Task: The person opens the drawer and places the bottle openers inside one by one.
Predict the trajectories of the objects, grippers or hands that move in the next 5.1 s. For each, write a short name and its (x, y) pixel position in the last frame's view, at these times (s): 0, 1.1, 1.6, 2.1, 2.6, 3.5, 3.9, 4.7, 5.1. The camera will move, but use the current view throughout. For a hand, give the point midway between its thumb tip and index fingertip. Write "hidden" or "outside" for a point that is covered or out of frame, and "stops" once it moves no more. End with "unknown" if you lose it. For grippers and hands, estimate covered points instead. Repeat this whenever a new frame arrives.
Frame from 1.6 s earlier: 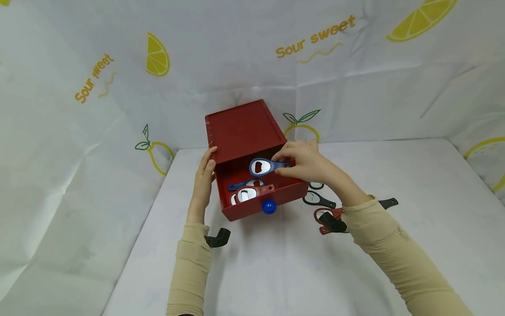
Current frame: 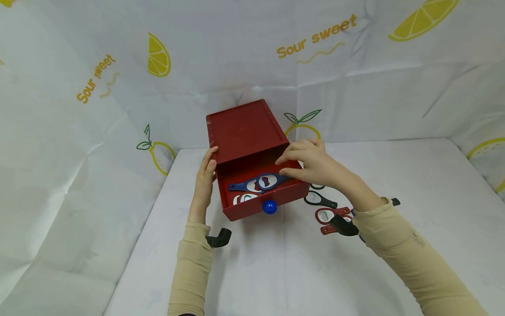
red drawer with blue knob: (264, 191) (264, 191) (264, 191) (265, 191) (262, 187) (255, 172) (253, 169) (252, 164) (252, 164)
right hand: (285, 170) (297, 197) (283, 211) (279, 211) (275, 204) (264, 174) (262, 169) (263, 171) (267, 181)

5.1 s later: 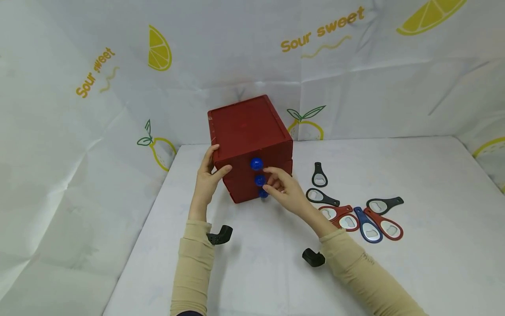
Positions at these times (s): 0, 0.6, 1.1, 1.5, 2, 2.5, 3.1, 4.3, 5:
red drawer with blue knob: (256, 179) (257, 179) (258, 181) (260, 185) (262, 190) (265, 194) (267, 197) stops
right hand: (269, 179) (267, 182) (267, 183) (269, 193) (274, 204) (278, 215) (284, 224) (306, 215) (332, 191)

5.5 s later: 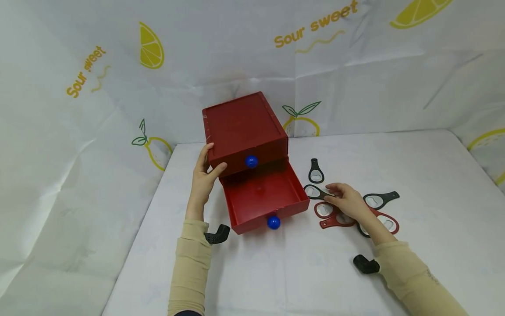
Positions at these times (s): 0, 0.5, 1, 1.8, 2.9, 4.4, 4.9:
black bottle opener: (318, 193) (319, 194) (318, 192) (320, 177) (269, 189) (255, 205) (256, 205)
right hand: (332, 193) (332, 196) (332, 195) (336, 184) (285, 192) (269, 204) (266, 195)

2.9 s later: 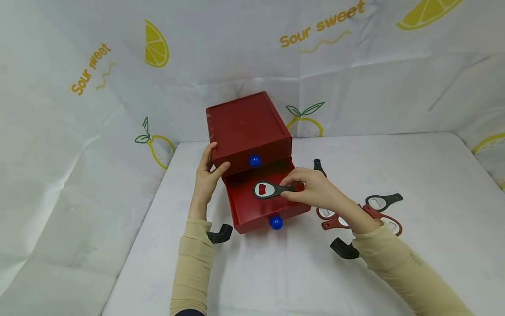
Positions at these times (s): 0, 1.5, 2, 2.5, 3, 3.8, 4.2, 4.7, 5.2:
black bottle opener: (272, 190) (258, 204) stops
red bottle opener: (327, 212) (327, 212) (327, 212) (327, 212) (327, 212) (332, 209) (332, 207) (334, 205) (339, 193)
right hand: (288, 192) (272, 204) (269, 195) (299, 179) (332, 185) (347, 208) (349, 210) (352, 208) (356, 198)

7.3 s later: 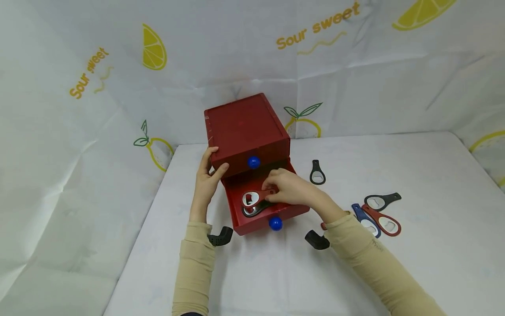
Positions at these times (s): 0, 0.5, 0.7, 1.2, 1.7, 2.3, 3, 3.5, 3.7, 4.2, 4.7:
right hand: (271, 197) (271, 202) (272, 203) (268, 200) (277, 189) (321, 179) (378, 180) (396, 191) (399, 197) (401, 203) (403, 203)

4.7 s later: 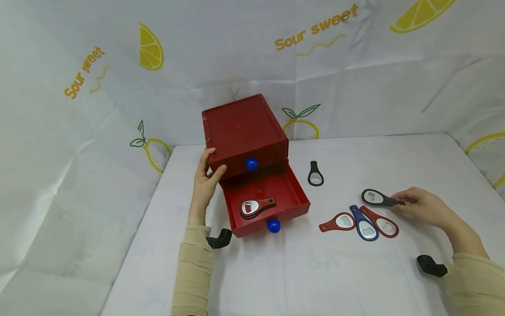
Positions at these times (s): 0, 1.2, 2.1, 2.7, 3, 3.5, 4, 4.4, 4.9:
black bottle opener: (381, 198) (349, 177) (276, 185) (258, 197) (258, 199) (259, 202) stops
right hand: (400, 204) (369, 183) (295, 187) (273, 198) (272, 199) (273, 199) (273, 200) (273, 196) (277, 192)

